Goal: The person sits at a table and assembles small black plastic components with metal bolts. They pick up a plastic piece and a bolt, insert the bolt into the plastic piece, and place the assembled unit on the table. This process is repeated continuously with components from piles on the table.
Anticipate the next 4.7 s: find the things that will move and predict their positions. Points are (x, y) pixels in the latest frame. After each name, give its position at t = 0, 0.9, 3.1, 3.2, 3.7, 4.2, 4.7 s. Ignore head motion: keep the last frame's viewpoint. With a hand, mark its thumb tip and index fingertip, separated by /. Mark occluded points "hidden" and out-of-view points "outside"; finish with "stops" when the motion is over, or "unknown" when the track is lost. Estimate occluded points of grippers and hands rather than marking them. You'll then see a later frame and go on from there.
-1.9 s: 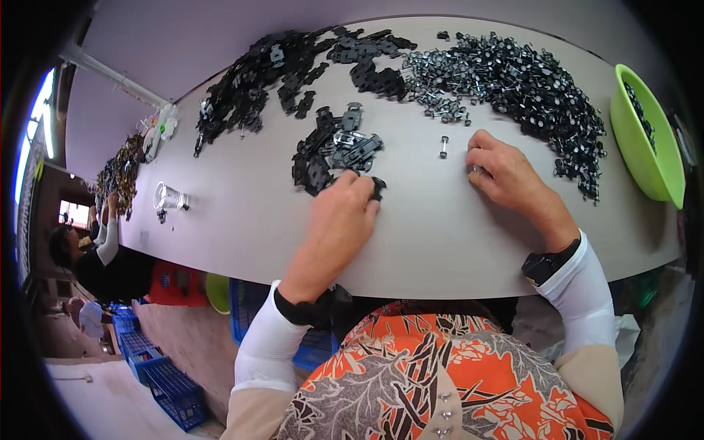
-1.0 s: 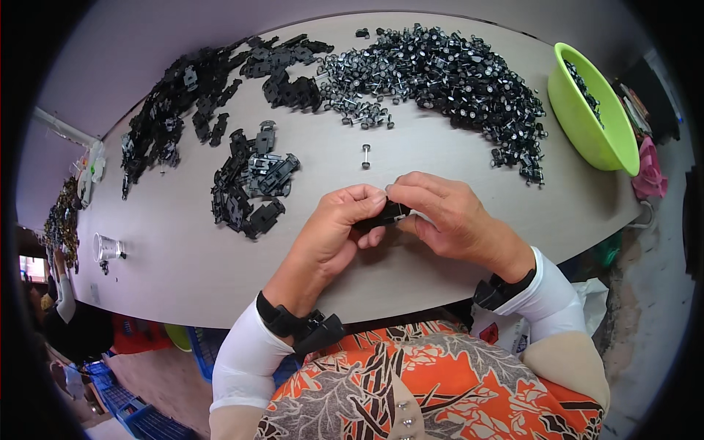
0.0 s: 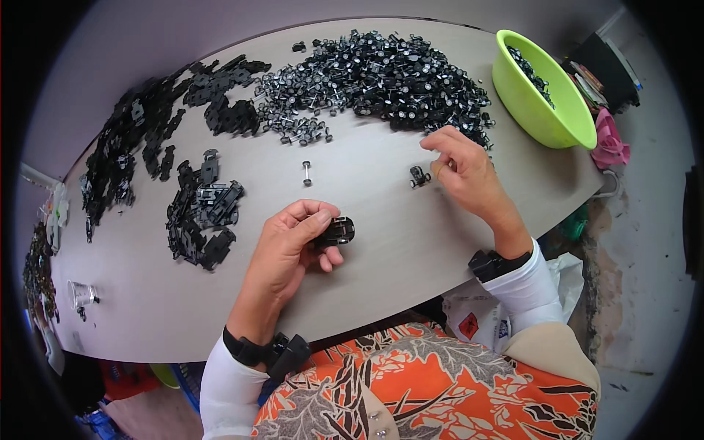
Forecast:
black plastic chassis plate: (333, 232) (343, 223) (216, 378) hidden hidden hidden hidden
black plastic chassis plate: hidden hidden hidden hidden (238, 189) (300, 187) (329, 218)
metal axle with wheels: (344, 230) (356, 218) hidden hidden hidden hidden hidden
metal axle with wheels: (307, 173) (307, 173) (304, 177) (307, 181) (346, 185) (346, 186) (344, 204)
black gearbox with wheels: (419, 176) (401, 189) hidden hidden hidden hidden hidden
left hand: (326, 211)/(333, 215) (326, 210)/(345, 208) (221, 379)/(215, 384) (215, 383)/(211, 386) (228, 201)/(227, 180) (300, 191)/(302, 166) (323, 195)/(331, 209)
right hand: (438, 171)/(425, 155) (419, 191)/(408, 190) (310, 183)/(307, 172) (310, 187)/(309, 179) (350, 196)/(346, 183) (354, 199)/(345, 179) (359, 216)/(342, 193)

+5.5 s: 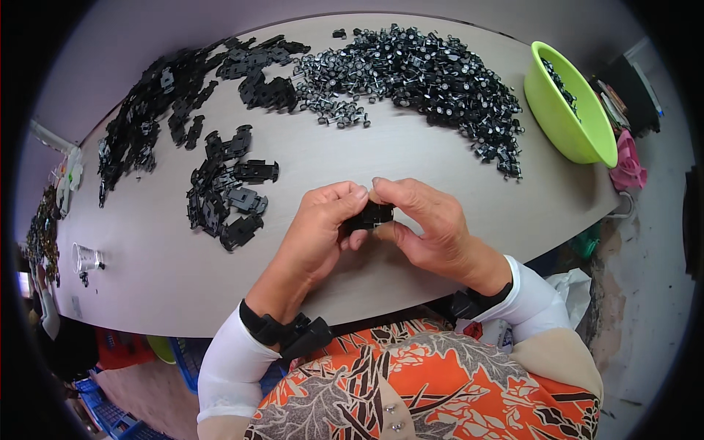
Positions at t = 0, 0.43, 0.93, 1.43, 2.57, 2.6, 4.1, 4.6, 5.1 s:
black plastic chassis plate: (368, 217) (364, 206) (371, 211) (371, 210) (367, 208) (366, 207) (364, 212) (353, 201) (351, 208)
black gearbox with wheels: hidden (489, 150) (438, 159) (416, 200) hidden hidden (400, 193) (362, 199) (353, 206)
left hand: (363, 189)/(373, 203) (353, 192)/(357, 201) (363, 195)/(370, 197) (365, 198)/(370, 196) (360, 194)/(365, 193) (359, 194)/(364, 193) (358, 192)/(364, 200) (340, 180)/(362, 190) (345, 188)/(357, 206)
right hand: (380, 229)/(373, 185) (488, 161)/(483, 141) (454, 163)/(448, 152) (420, 208)/(424, 204) (428, 175)/(418, 172) (428, 175)/(419, 171) (433, 196)/(420, 185) (376, 204)/(371, 203) (370, 211)/(365, 211)

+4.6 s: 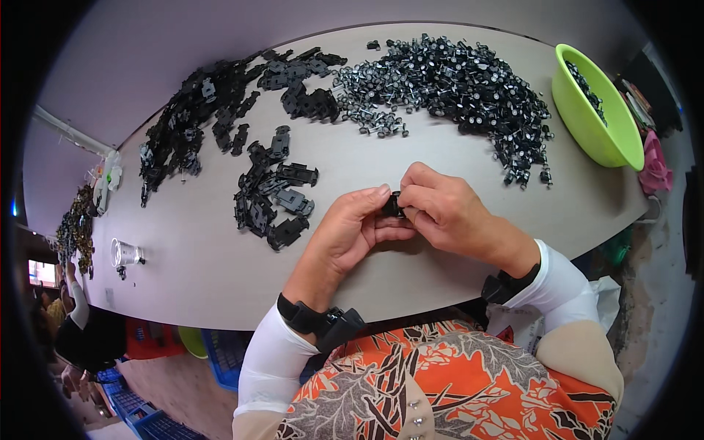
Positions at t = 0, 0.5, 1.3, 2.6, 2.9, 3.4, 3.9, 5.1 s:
black plastic chassis plate: (393, 206) (390, 213) (261, 356) hidden hidden hidden hidden hidden
black plastic chassis plate: hidden hidden hidden (350, 187) (394, 197) (383, 200) (385, 202) (390, 214)
metal axle with wheels: hidden hidden hidden (444, 179) (451, 180) (444, 176) (438, 173) (405, 207)
metal axle with wheels: hidden hidden hidden (433, 157) (433, 157) (434, 171) hidden (442, 178)
left hand: (380, 186)/(400, 196) (385, 194)/(396, 210) (257, 354)/(246, 356) (322, 177)/(328, 172) (374, 189)/(376, 178) (371, 195)/(384, 174) (389, 182)/(385, 157) (392, 201)/(392, 205)
right hand: (414, 209)/(409, 208) (408, 216)/(403, 215) (418, 141)/(408, 126) (447, 186)/(443, 177) (449, 187)/(445, 176) (453, 190)/(447, 176) (432, 175)/(435, 166) (413, 220)/(393, 189)

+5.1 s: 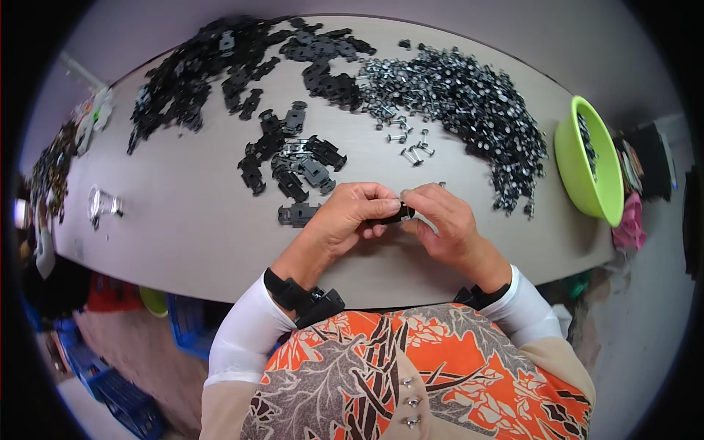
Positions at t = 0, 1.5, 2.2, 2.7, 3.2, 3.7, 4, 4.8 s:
black plastic chassis plate: (392, 214) (409, 208) (396, 216) (393, 220) (373, 233) (332, 244) (240, 312) hidden
black plastic chassis plate: (297, 214) (297, 214) (297, 214) (297, 214) (297, 214) (297, 214) (297, 214) (311, 198)
black gearbox with wheels: hidden (452, 217) (440, 220) (405, 218) (376, 231) hidden hidden hidden
left hand: (396, 202)/(394, 205) (406, 199)/(407, 198) (382, 191)/(395, 207) (382, 203)/(392, 213) (363, 217)/(374, 231) (345, 249)/(335, 248) (236, 313)/(231, 305) (308, 209)/(307, 184)
right hand: (409, 223)/(403, 194) (453, 207)/(452, 202) (447, 226)/(450, 221) (418, 227)/(415, 222) (385, 235)/(389, 236) (366, 265)/(338, 243) (446, 200)/(444, 181) (443, 199)/(443, 186)

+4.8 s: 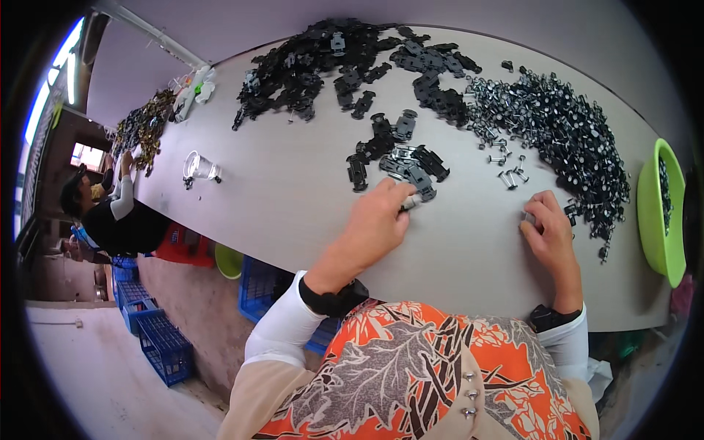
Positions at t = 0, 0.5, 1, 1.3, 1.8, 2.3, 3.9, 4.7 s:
black plastic chassis plate: (409, 201) (461, 221) (458, 233) (464, 238) (472, 241) (471, 251) (479, 239) (465, 245)
metal axle with wheels: (526, 217) (492, 232) (485, 231) (480, 237) (478, 240) (480, 254) hidden hidden
black gearbox with wheels: hidden (567, 233) (567, 233) (567, 233) (567, 233) (567, 233) (498, 241) (474, 243)
left hand: (404, 210)/(407, 188) (462, 225)/(468, 203) (461, 217)/(464, 225) (469, 218)/(466, 231) (473, 235)/(469, 242) (472, 238)/(462, 247) (471, 219)/(486, 234) (463, 231)/(470, 245)
right hand: (528, 225)/(529, 212) (481, 243)/(484, 220) (485, 245)/(489, 222) (481, 251)/(483, 223) (482, 254)/(484, 224) (478, 264)/(481, 247) (504, 253)/(501, 248) (476, 256)/(475, 252)

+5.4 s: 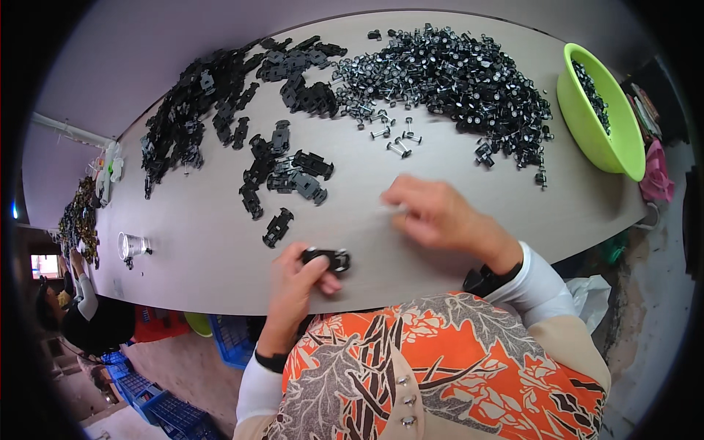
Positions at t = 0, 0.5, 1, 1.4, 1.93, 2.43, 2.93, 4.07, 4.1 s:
black plastic chassis plate: (278, 227) (278, 227) (278, 211) (354, 217) (371, 213) (379, 226) (385, 222) stops
metal axle with wheels: hidden (416, 152) (419, 159) (415, 161) (388, 207) (392, 214) (395, 220) stops
black gearbox with wheels: hidden hidden hidden hidden hidden hidden (478, 168) (449, 193) (449, 192)
left hand: (323, 257)/(322, 256) (238, 320)/(233, 321) (295, 218)/(285, 202) (361, 212)/(355, 207) (364, 196)/(369, 204) (372, 201)/(381, 212) (374, 208)/(382, 210) (358, 199)/(386, 210) (356, 200)/(386, 210)
right hand: (405, 219)/(388, 204) (422, 157)/(418, 149) (428, 167)/(422, 157) (419, 169)/(416, 158) (396, 221)/(385, 189) (393, 235)/(379, 212) (483, 169)/(481, 159) (454, 191)/(451, 187) (454, 191)/(452, 187)

